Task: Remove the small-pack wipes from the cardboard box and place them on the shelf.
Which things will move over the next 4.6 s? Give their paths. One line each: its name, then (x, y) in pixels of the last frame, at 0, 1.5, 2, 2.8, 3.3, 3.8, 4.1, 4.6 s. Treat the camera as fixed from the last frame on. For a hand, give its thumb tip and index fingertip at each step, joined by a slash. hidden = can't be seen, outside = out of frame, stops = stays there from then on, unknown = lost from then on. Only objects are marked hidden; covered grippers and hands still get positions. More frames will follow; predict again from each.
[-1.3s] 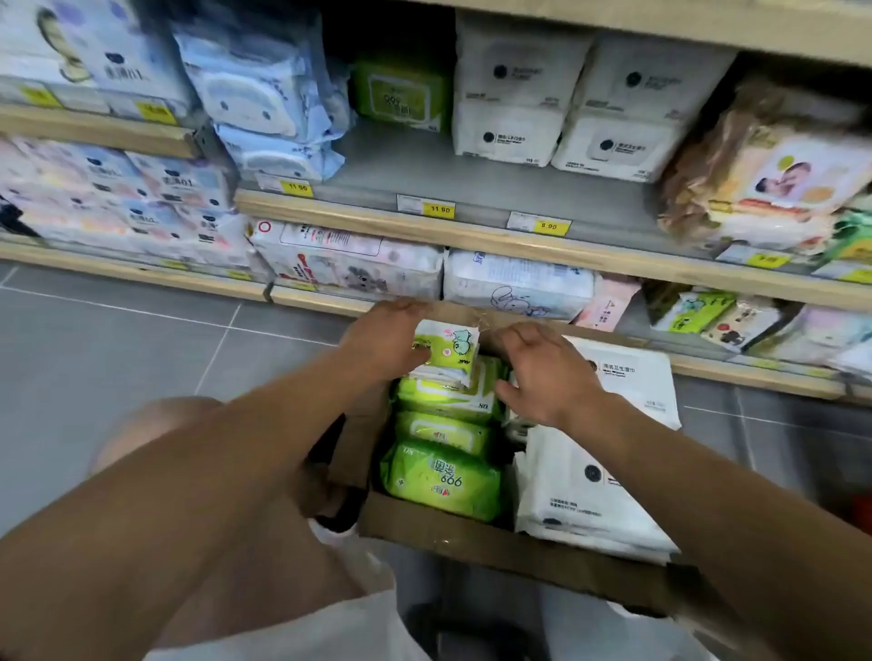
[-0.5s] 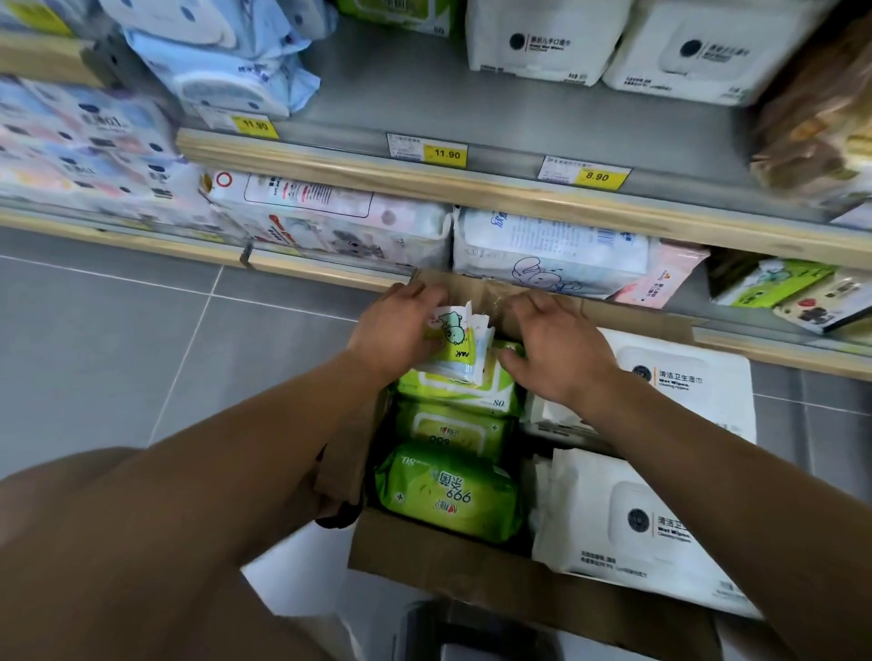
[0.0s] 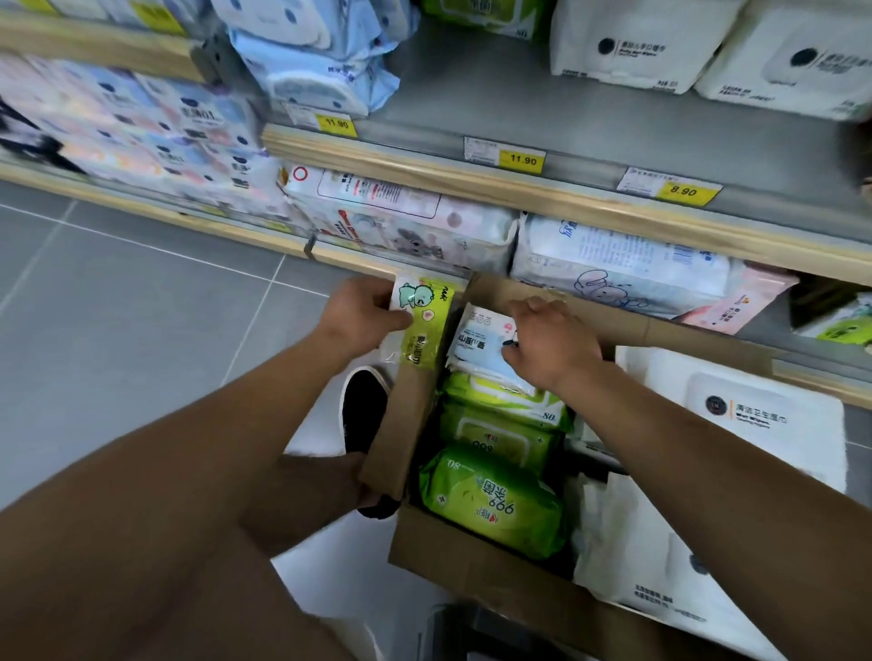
small green wipes packet: (420, 322) outside outside (865, 333) outside stops
small blue wipes packet: (484, 343) outside outside outside outside outside stops
left hand: (413, 319)/(407, 310) outside outside (862, 321)/(847, 313) outside/(868, 325) outside/(859, 326) outside (717, 377)/(715, 320)
right hand: (505, 342)/(514, 305) outside outside outside outside outside outside (819, 406)/(838, 333)

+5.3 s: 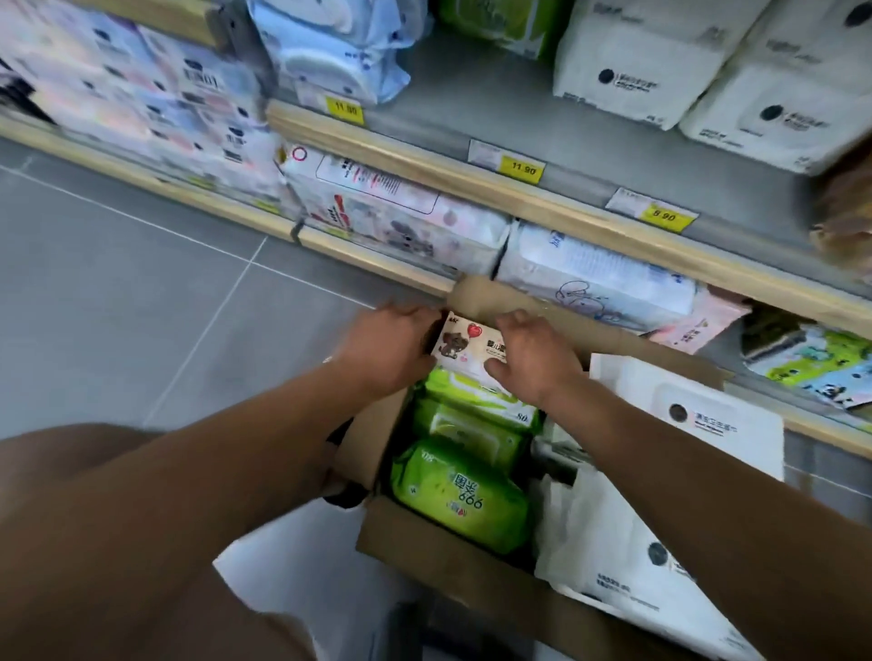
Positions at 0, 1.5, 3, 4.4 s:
small beige wipes packet: (470, 348) (564, 304) outside (852, 387)
small blue panda wipes packet: hidden (482, 318) (823, 396) (807, 383)
left hand: (429, 359)/(437, 316) (462, 326)/(466, 292) (843, 388)/(863, 375) (817, 379)/(827, 373)
right hand: (487, 359)/(494, 317) (586, 301)/(581, 288) outside (811, 440)/(868, 409)

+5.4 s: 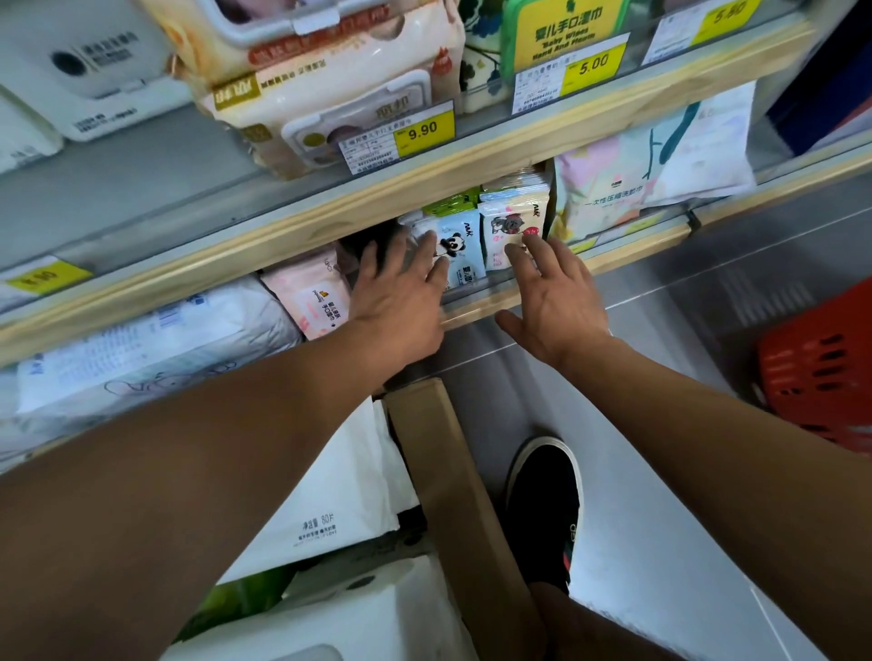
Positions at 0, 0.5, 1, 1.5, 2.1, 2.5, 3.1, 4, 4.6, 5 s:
small beige wipes packet: (131, 518) (131, 518) (131, 518) (131, 518) (131, 518) (98, 554) outside outside (223, 354) (408, 307)
small beige wipes packet: hidden hidden hidden hidden (7, 566) (7, 566) (87, 543) outside (436, 367) (544, 246)
left hand: (434, 320)/(442, 249) (403, 335)/(394, 251) outside outside (3, 604)/(4, 550) outside/(6, 580) outside outside (133, 368)/(143, 336) (379, 299)/(385, 283)
right hand: (497, 309)/(514, 238) (458, 324)/(458, 228) (77, 542)/(49, 410) (3, 624)/outside (104, 554)/(105, 495) (59, 577)/(45, 570) (94, 559)/(90, 497) outside (463, 347)/(454, 289) (579, 240)/(572, 215)

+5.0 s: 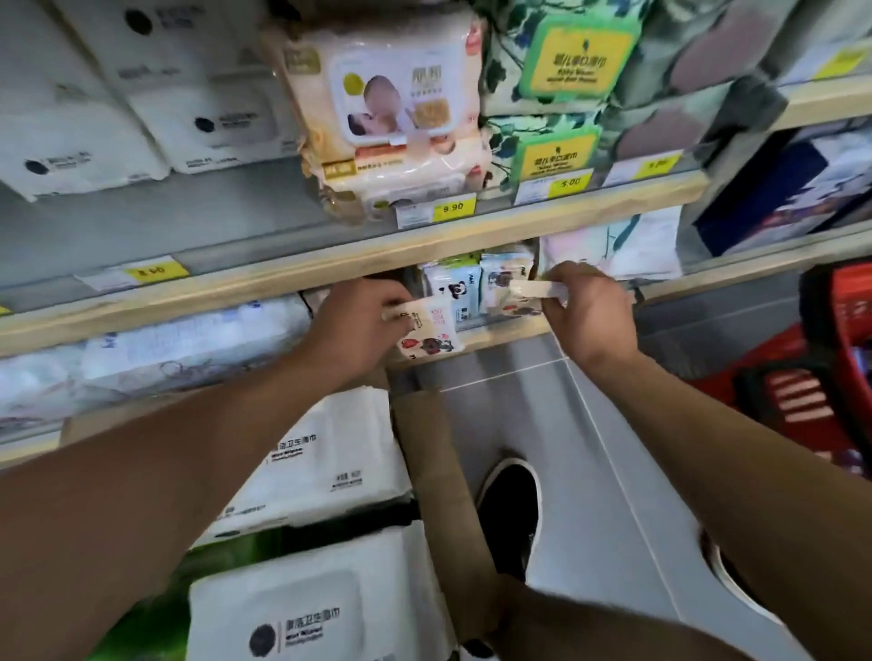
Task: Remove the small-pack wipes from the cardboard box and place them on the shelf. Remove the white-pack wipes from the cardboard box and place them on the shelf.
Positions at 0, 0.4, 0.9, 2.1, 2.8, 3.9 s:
small beige wipes packet: (426, 328) (442, 319) (445, 321) (448, 298) (441, 302) (441, 302)
small beige wipes packet: (529, 297) (505, 291) stops
left hand: (410, 319)/(415, 308) (430, 312)/(435, 299) (432, 313)/(437, 302) (443, 302)/(435, 271) (264, 426)/(263, 361) outside/(202, 563)
right hand: (553, 296)/(550, 278) (527, 283)/(515, 268) (525, 286)/(516, 260) (505, 330)/(513, 287) (350, 431)/(352, 351) outside/(288, 554)

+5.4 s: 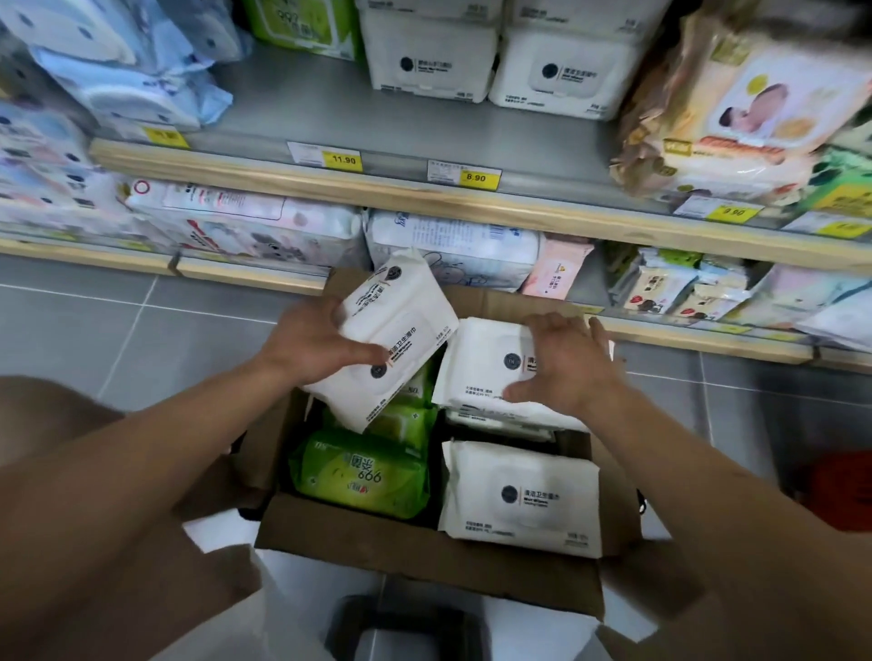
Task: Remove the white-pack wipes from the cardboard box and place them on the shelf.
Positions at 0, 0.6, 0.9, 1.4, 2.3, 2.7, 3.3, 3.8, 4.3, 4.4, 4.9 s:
pair of white wipes packs: (386, 341) (385, 375) (377, 366) (337, 312) (393, 170) (406, 172) (409, 87) (431, 74) (422, 77) (422, 74) (413, 104)
pair of white wipes packs: (515, 371) (504, 422) (504, 416) (513, 339) (547, 88) (555, 107) (562, 104) stops
left hand: (387, 354)/(358, 323) (389, 408)/(351, 367) (376, 399)/(344, 353) (328, 359)/(293, 297) (379, 199)/(371, 131) (391, 199)/(391, 132) (394, 132)/(372, 46) (402, 93)/(423, 17) (412, 107)/(430, 47) (416, 108)/(430, 43) (452, 215)/(445, 151)
right hand: (503, 391)/(526, 319) (490, 440)/(507, 370) (492, 451)/(504, 370) (494, 382)/(546, 302) (532, 122)/(559, 17) (534, 125)/(556, 54) (533, 158)/(562, 67) (520, 150)/(551, 62) (527, 137)/(552, 53) (530, 137)/(553, 55) (505, 271)/(524, 197)

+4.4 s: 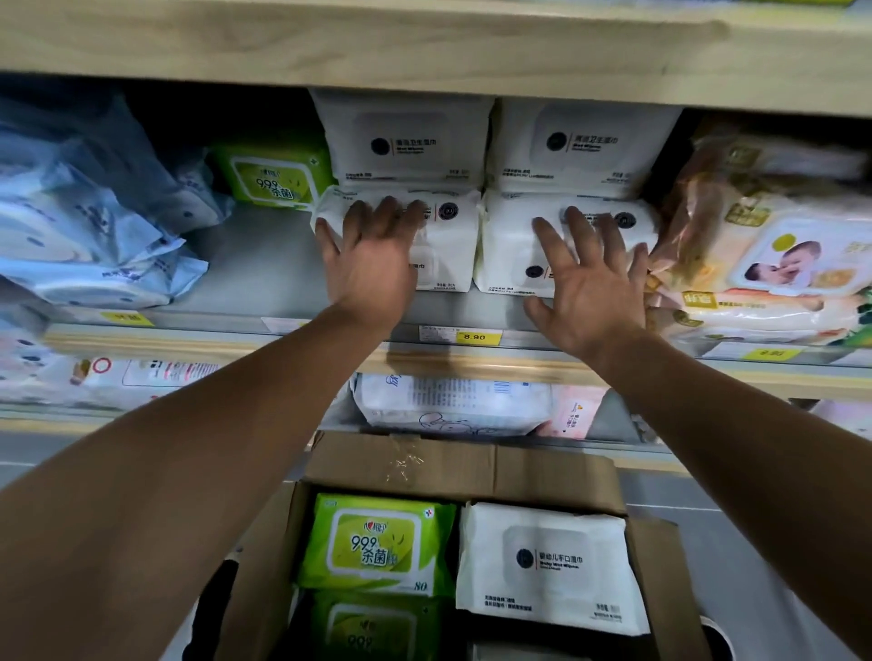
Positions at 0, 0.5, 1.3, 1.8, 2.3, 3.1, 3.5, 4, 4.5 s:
pair of white wipes packs: (406, 237) (398, 264) stops
pair of white wipes packs: outside outside outside outside outside outside outside (534, 640) (536, 442)
pair of white baby wipes packs: (550, 567) (550, 567) (550, 567) (550, 567) (550, 567) (556, 591) (552, 599) (459, 546) (308, 433)
left hand: (402, 270)/(413, 209) (454, 420)/(440, 340) outside outside outside (540, 660)/(520, 549) outside/(515, 569) (427, 638)/(417, 499) (280, 522)/(245, 392)
right hand: (530, 293)/(545, 214) (527, 478)/(539, 383) outside outside outside outside/(552, 658) outside outside/(558, 653) (560, 581)/(587, 446)

